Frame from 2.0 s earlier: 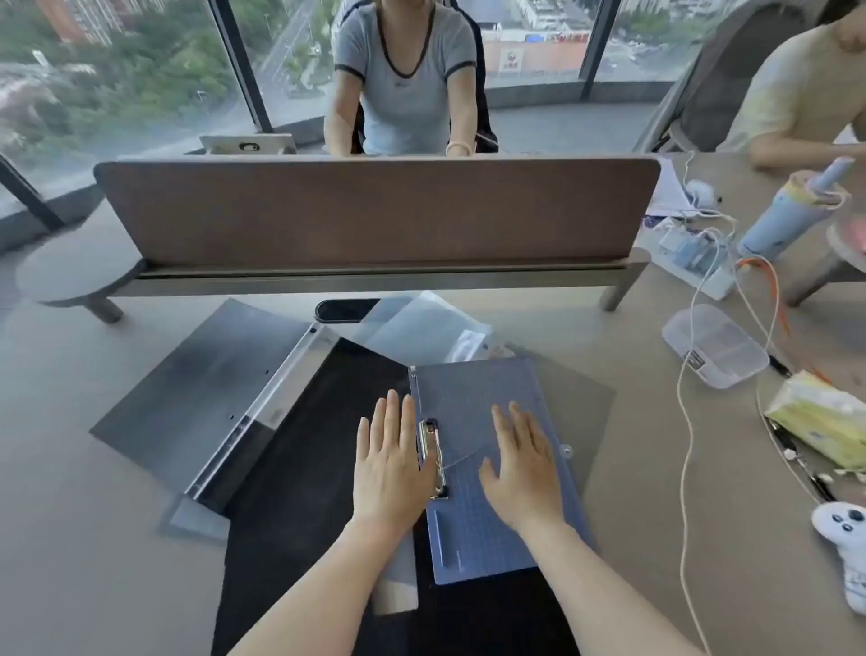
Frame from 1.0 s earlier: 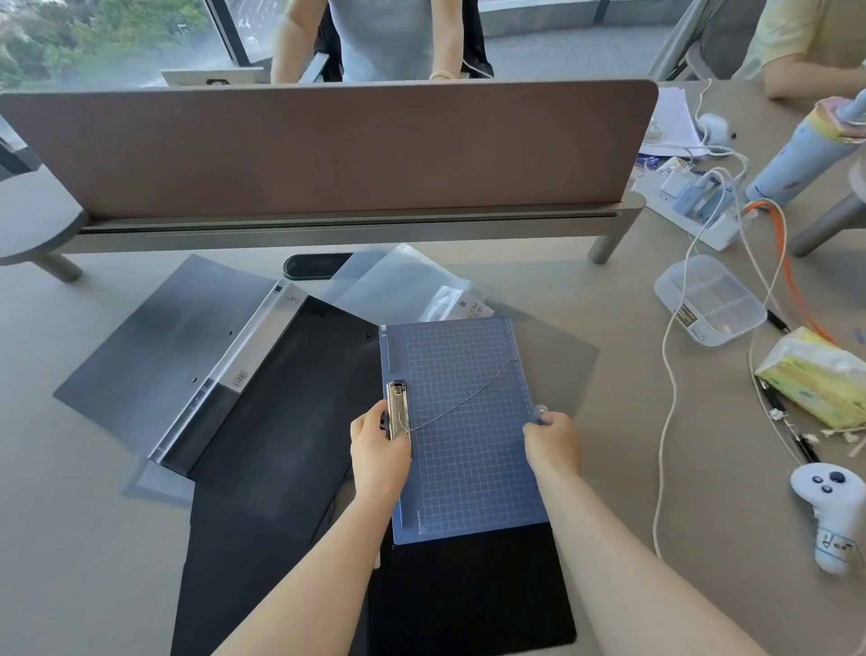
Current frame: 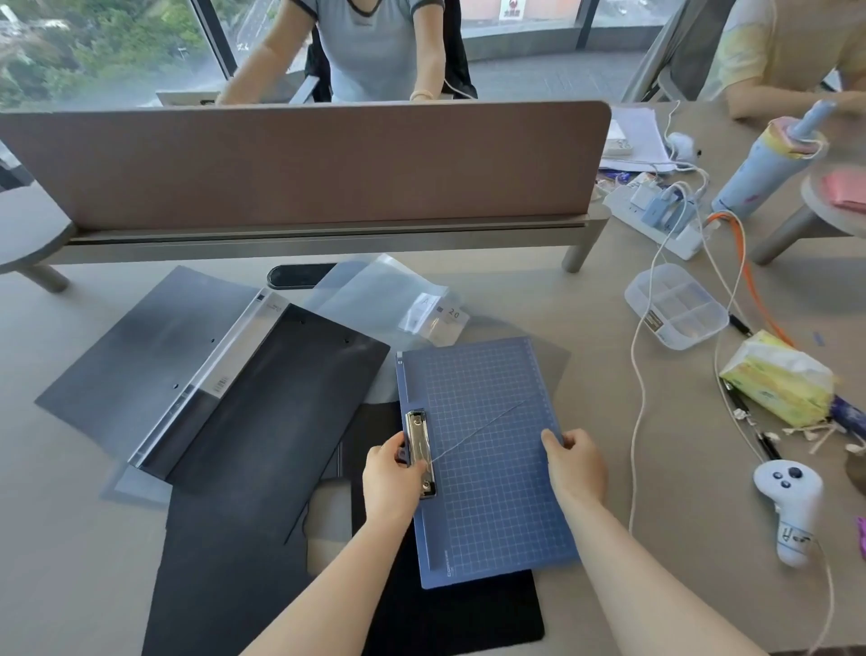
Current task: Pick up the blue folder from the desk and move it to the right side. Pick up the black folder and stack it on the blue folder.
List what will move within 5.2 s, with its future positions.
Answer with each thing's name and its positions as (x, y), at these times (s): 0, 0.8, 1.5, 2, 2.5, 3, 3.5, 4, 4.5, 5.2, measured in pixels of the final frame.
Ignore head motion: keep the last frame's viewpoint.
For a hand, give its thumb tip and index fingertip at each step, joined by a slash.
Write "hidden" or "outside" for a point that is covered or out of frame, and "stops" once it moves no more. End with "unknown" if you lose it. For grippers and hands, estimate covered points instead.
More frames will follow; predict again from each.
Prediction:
black folder with grey spine label: (216, 385) (216, 385) (216, 385) (216, 389) (229, 381) (185, 383) (186, 368) (306, 435) (346, 471) (473, 477)
left hand: (420, 458)/(405, 428) (367, 448)/(351, 423) (226, 402)/(194, 376) (222, 410)/(191, 390) (181, 377)/(154, 365) (113, 350)/(111, 323) (139, 348)/(152, 343) (263, 406)/(264, 407) (275, 457)/(298, 454) (403, 449)/(414, 439)
right hand: (549, 429)/(552, 448) (479, 417)/(479, 403) (341, 399)/(358, 371) (331, 397)/(338, 389) (338, 363)/(341, 333) (328, 328)/(313, 299) (334, 300)/(320, 289) (402, 399)/(396, 378) (437, 439)/(432, 420) (542, 445)/(544, 432)

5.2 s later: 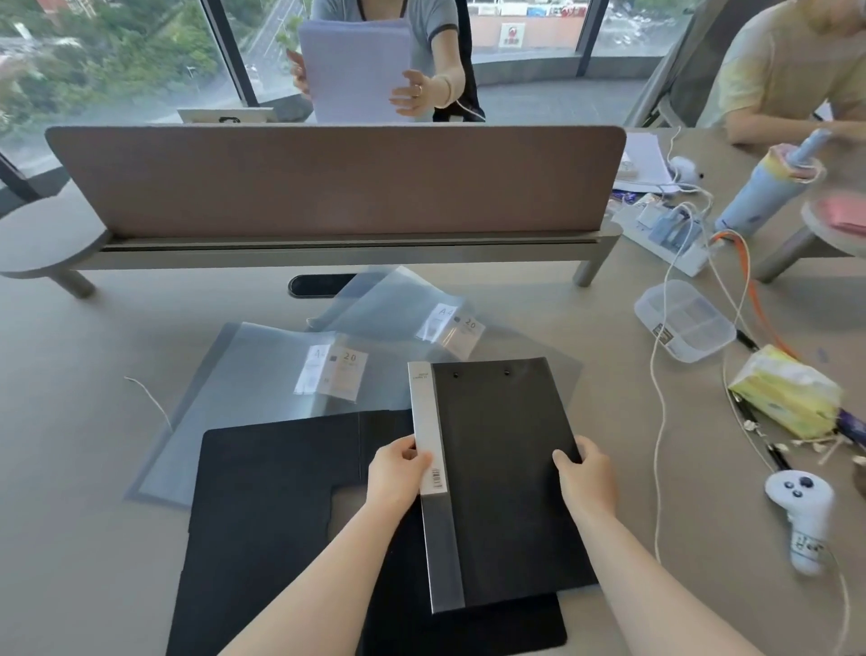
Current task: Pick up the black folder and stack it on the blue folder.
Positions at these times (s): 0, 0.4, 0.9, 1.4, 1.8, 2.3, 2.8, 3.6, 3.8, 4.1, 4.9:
plain black folder: (345, 527) (345, 527) (345, 527) (345, 527) (345, 527) (348, 525) (341, 514) (261, 538) (217, 538) (169, 487) (351, 400)
left hand: (426, 453)/(437, 444) (427, 447)/(433, 442) (439, 459)/(423, 441) (369, 452)/(362, 439) (335, 457)/(317, 425) (335, 473)/(308, 425) (325, 446)/(298, 414) (277, 384)/(268, 381) (252, 368)/(254, 382) (210, 341)/(213, 359) (259, 297)/(268, 294)
right hand: (559, 452)/(560, 439) (557, 459)/(559, 456) (556, 457)/(562, 451) (494, 433)/(499, 412) (376, 440)/(371, 404) (360, 422)/(363, 405) (338, 411)/(354, 412) (256, 343)/(267, 352) (233, 325)/(259, 333) (244, 302)/(257, 278) (435, 363)/(427, 355)

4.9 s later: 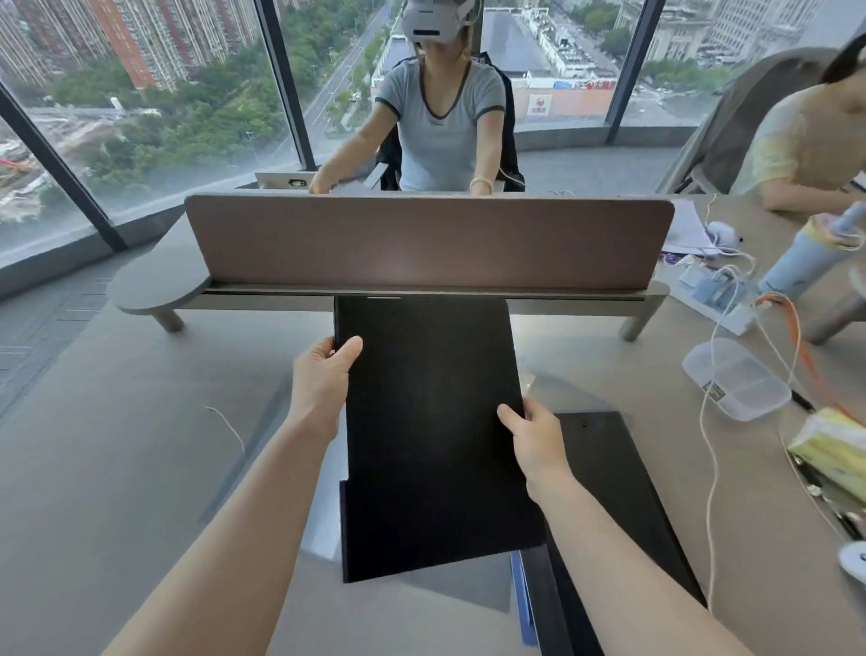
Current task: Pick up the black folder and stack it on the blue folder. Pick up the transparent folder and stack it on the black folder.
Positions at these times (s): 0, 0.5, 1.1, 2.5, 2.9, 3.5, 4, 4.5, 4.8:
plain black folder: (433, 436) (558, 469) (604, 530) (580, 498) stops
transparent folder with string clasp: (318, 500) (318, 500) (318, 500) (318, 500) (318, 500) (359, 471) (350, 463) (324, 433) (327, 426)
left hand: (357, 339)/(363, 337) (487, 449)/(494, 429) (536, 499)/(516, 478) (456, 464)/(435, 447) (392, 452)/(366, 424) (380, 452)/(353, 422) (374, 428)/(345, 402) (338, 387)/(315, 372) (302, 367)/(297, 391)
right hand: (503, 406)/(494, 399) (615, 443)/(611, 436) (658, 496)/(652, 497) (540, 443)/(544, 423) (434, 424)/(434, 399) (397, 392)/(406, 367) (381, 362)/(380, 360) (323, 336)/(316, 336) (311, 333)/(295, 312)

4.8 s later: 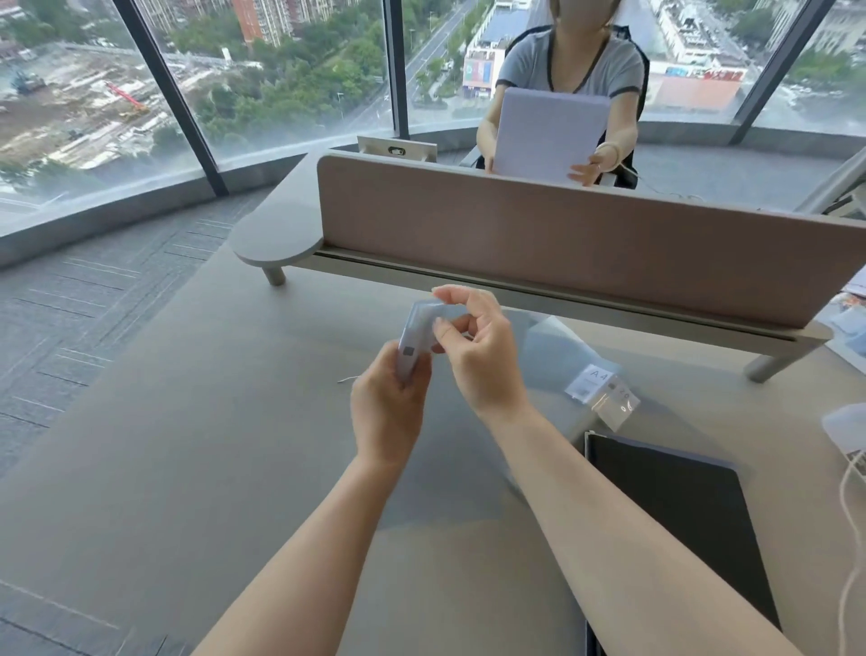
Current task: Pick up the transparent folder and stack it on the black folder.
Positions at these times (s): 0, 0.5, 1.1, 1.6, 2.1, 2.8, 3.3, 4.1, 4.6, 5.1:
transparent folder with string clasp: (440, 419) (427, 370) (426, 473) (407, 505) (403, 515) stops
left hand: (422, 353)/(414, 377) (336, 284)/(342, 284) (363, 400)/(349, 397) (357, 461)/(339, 442) (370, 483)/(351, 443) (443, 514)/(436, 458) (445, 509)/(432, 455) (443, 513)/(432, 454) (425, 503)/(410, 453) (422, 478)/(405, 441)
right hand: (442, 321)/(432, 296) (509, 348)/(512, 326) (486, 428)/(480, 449) (469, 483)/(474, 491) (469, 489)/(490, 496) (462, 480)/(463, 492) (446, 496)/(447, 499) (458, 467)/(462, 477) (485, 464)/(483, 468) (508, 463)/(500, 462)

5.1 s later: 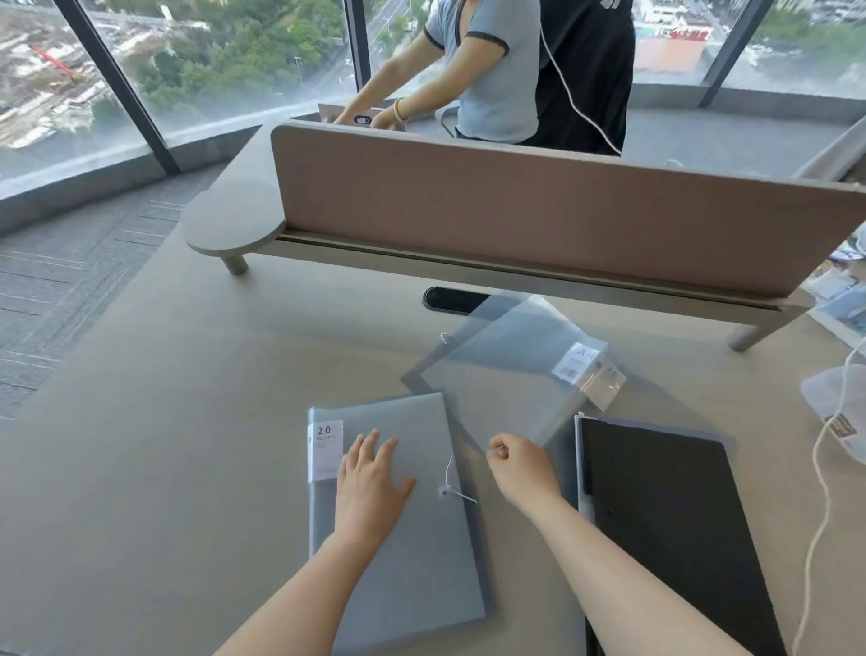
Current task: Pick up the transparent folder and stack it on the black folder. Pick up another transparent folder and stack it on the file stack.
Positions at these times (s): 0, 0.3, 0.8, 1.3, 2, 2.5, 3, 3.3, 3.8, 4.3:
transparent folder with string clasp: (395, 517) (395, 517) (398, 519) (398, 527) (555, 510) (667, 568) (677, 572) (687, 575) (678, 529) (678, 529)
transparent folder with string clasp: (541, 385) (541, 385) (541, 385) (541, 385) (541, 385) (541, 385) (541, 385) (541, 385) (541, 385) (563, 381)
left hand: (411, 475)/(392, 436) (449, 456)/(432, 421) (357, 476)/(311, 449) (352, 466)/(335, 486) (486, 442)/(481, 436) (578, 487)/(577, 504) (612, 500)/(589, 503) (600, 484)/(574, 462) (541, 449)/(520, 419) (545, 436)/(528, 392)
right hand: (500, 453)/(491, 451) (514, 447)/(503, 449) (481, 484)/(491, 482) (483, 498)/(488, 488) (628, 467)/(618, 471) (712, 519)/(714, 531) (717, 533)/(744, 529) (711, 500)/(715, 479) (626, 392)/(621, 370) (605, 360)/(612, 344)

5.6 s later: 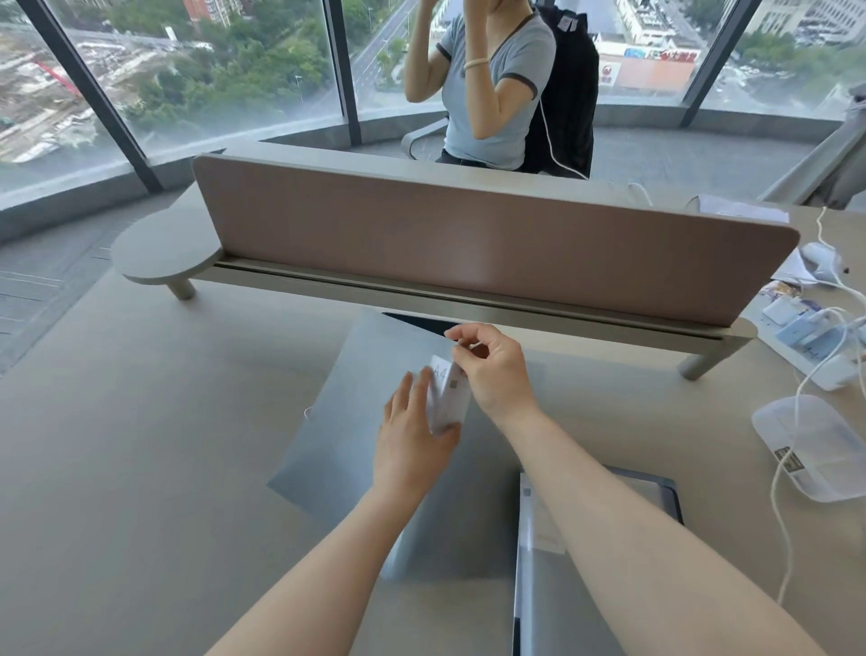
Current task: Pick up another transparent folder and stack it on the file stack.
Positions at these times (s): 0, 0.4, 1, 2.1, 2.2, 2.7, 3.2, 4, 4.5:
transparent folder with string clasp: (413, 453) (398, 462) (346, 410) (311, 572) stops
left hand: (454, 421)/(424, 367) (391, 392)/(388, 392) (271, 317)/(268, 307) (277, 511)/(251, 463) (275, 518)/(249, 467) (352, 569)/(348, 502) stops
right hand: (458, 351)/(446, 339) (400, 335)/(387, 315) (452, 372)/(452, 350) (396, 523)/(410, 551) (394, 526)/(408, 554) (423, 562)/(428, 574) (399, 520)/(404, 533) (413, 558)/(411, 583) (382, 513)/(385, 530)

